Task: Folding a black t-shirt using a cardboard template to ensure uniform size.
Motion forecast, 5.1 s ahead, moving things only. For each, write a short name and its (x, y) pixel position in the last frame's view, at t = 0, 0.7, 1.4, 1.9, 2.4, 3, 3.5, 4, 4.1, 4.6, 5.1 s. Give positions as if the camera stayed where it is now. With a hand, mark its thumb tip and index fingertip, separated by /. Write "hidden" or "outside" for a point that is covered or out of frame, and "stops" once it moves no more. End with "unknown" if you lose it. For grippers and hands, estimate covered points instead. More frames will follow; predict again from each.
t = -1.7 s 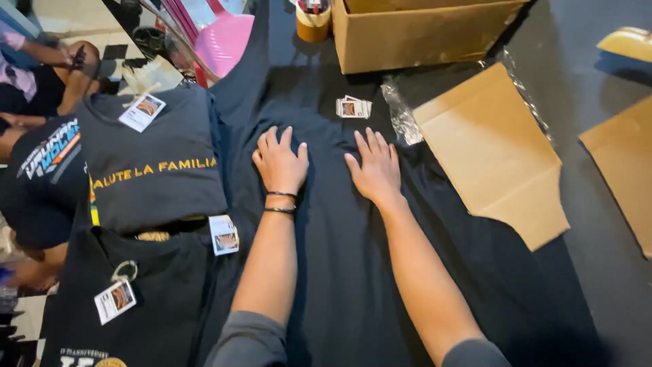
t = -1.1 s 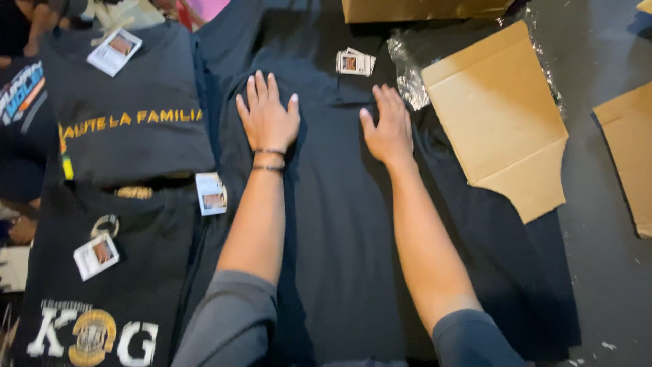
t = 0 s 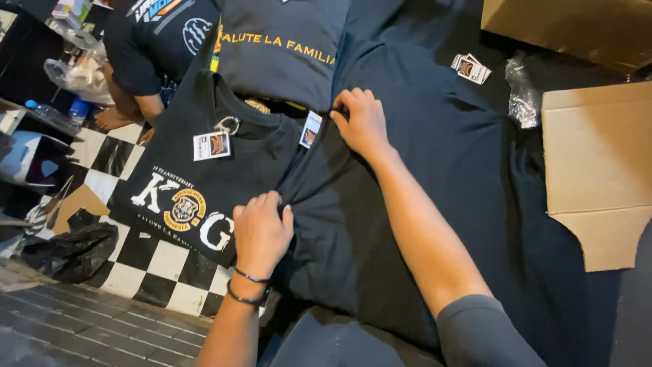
plain black t-shirt: (428, 209) (418, 184) (432, 192) (432, 196) (433, 187) (427, 184) stops
left hand: (288, 209)/(279, 208) (276, 67)/(255, 32) (329, 155)/(319, 128) (367, 55)/(370, 48) (344, 38)/(351, 18) (372, 65)/(375, 51) (364, 72)/(365, 70) (372, 68)/(376, 57) (372, 69)/(377, 53) (374, 60)/(372, 46) (370, 59)/(366, 56)
right hand: (333, 116)/(338, 108) (282, 83)/(317, 62) (368, 88)/(372, 68) (379, 63)/(381, 63) (395, 53)/(397, 48) (403, 47)/(411, 31) (413, 52)/(416, 44) (411, 51)/(412, 52) (415, 40)/(416, 40) (405, 40)/(416, 26) (411, 48)/(412, 46)

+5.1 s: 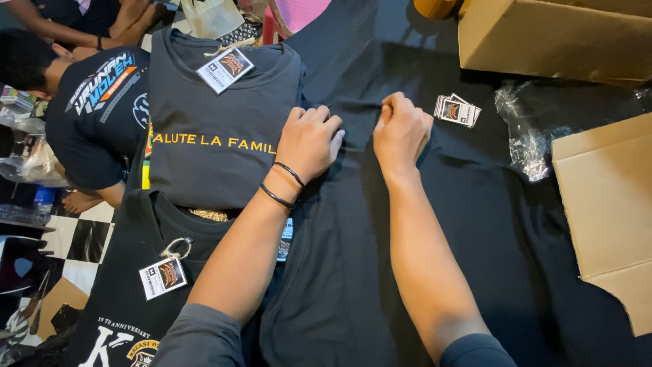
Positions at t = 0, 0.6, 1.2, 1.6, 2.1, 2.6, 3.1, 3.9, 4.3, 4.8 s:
plain black t-shirt: (433, 265) (434, 265) (431, 264) (430, 286) (456, 347) (456, 347) (449, 315) (446, 359) (433, 338) (434, 338)
left hand: (341, 132)/(335, 128) (329, 131)/(337, 114) (353, 150)/(351, 118) (357, 149)/(350, 117) (304, 236)/(306, 209) (275, 347)/(252, 332) (261, 324)/(257, 323) outside outside outside
right hand: (385, 110)/(386, 109) (404, 114)/(406, 114) (380, 115)/(386, 117) (384, 131)/(398, 100) outside (334, 286)/(328, 262) (301, 210)/(299, 194) (322, 315)/(318, 297) outside outside

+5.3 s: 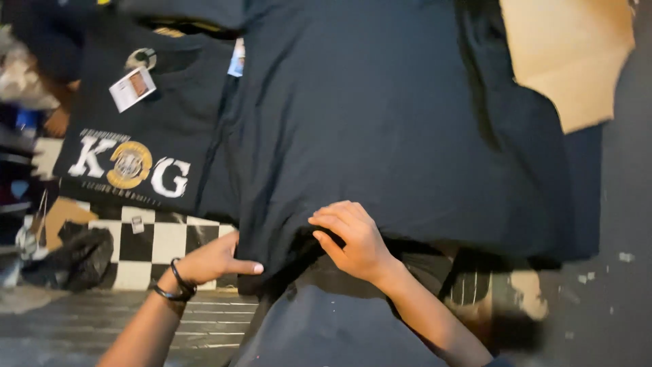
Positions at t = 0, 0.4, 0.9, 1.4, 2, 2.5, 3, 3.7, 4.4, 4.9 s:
plain black t-shirt: (387, 112) (383, 107) (388, 106) (388, 110) (384, 109) (379, 111) (379, 113) (378, 109) (377, 103) (375, 101)
left hand: (264, 267)/(272, 246) (242, 250)/(266, 238) (227, 284)/(243, 271) (240, 253)/(231, 255) (217, 128)/(205, 123) (254, 144)/(244, 115) (248, 178)/(238, 181) (236, 167)/(222, 163) (252, 72)/(255, 47) (252, 73)/(255, 49)
right hand: (316, 232)/(309, 223) (311, 264)/(314, 247) (339, 239)/(328, 233) (358, 237)/(349, 238) (381, 202)/(391, 176) (409, 202)/(425, 168) (271, 228)/(258, 184) (272, 219)/(263, 178) (293, 153)/(298, 112) (486, 179)/(500, 152)

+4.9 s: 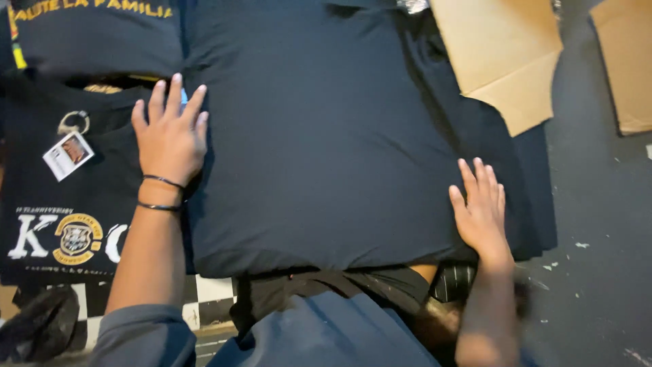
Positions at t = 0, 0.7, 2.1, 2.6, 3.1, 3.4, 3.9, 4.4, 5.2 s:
plain black t-shirt: (336, 127) (351, 139) stops
cardboard folding template: (499, 51) (499, 51) (502, 46) (368, 178) (334, 150) (321, 136) (317, 137) (316, 131) (316, 128)
left hand: (203, 115)/(202, 91) (281, 144)/(263, 107) (282, 186)/(258, 149) (310, 182)/(304, 167) (269, 180)/(253, 163) (282, 177)/(262, 155) (275, 163)/(238, 131) (273, 161)/(234, 131) (273, 157)/(236, 129)
right hand: (453, 190)/(461, 162) (410, 159)/(422, 127) (530, 126)/(510, 139) (408, 200)/(404, 184) (388, 196)/(412, 158) (386, 177)/(405, 142) (369, 189)/(388, 145) (375, 182)/(395, 142) (362, 191)/(381, 151)

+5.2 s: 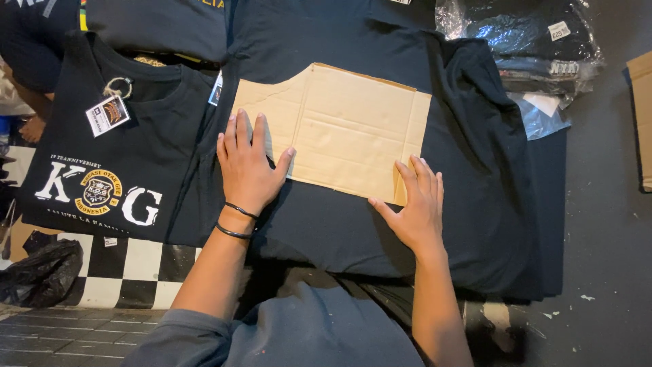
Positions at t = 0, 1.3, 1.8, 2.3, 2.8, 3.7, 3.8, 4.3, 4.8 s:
left hand: (291, 152)/(261, 119) (322, 146)/(288, 116) (339, 141)/(355, 110) (361, 150)/(367, 119) (360, 143)/(362, 107) (361, 136)/(360, 97) (357, 136)/(351, 97) (293, 124)/(280, 89) (328, 144)/(314, 110)
right hand: (370, 200)/(395, 164) (371, 200)/(390, 161) (371, 199)/(391, 161) (370, 199)/(388, 162) (377, 139)/(388, 110) (376, 123)/(388, 92) (375, 124)/(388, 92) (377, 124)/(395, 93) (376, 127)/(395, 97)

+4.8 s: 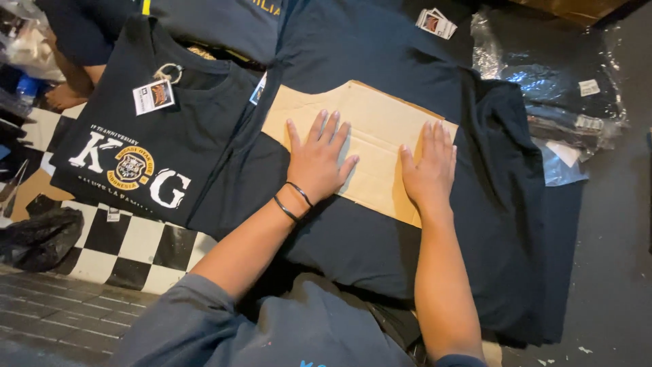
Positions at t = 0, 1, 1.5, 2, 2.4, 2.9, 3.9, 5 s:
left hand: (357, 159)/(349, 125) (358, 156)/(348, 119) (357, 158)/(349, 120) (334, 216)/(331, 189) (353, 289)/(353, 268) (361, 284)/(366, 271) (260, 257)/(263, 253) (258, 254)/(246, 230)
right hand: (404, 150)/(426, 124) (405, 152)/(427, 125) (416, 148)/(444, 125) (355, 287)/(365, 265) (378, 294)/(370, 289) (376, 277)/(378, 280) (377, 278)/(376, 282) (409, 294)/(406, 276)

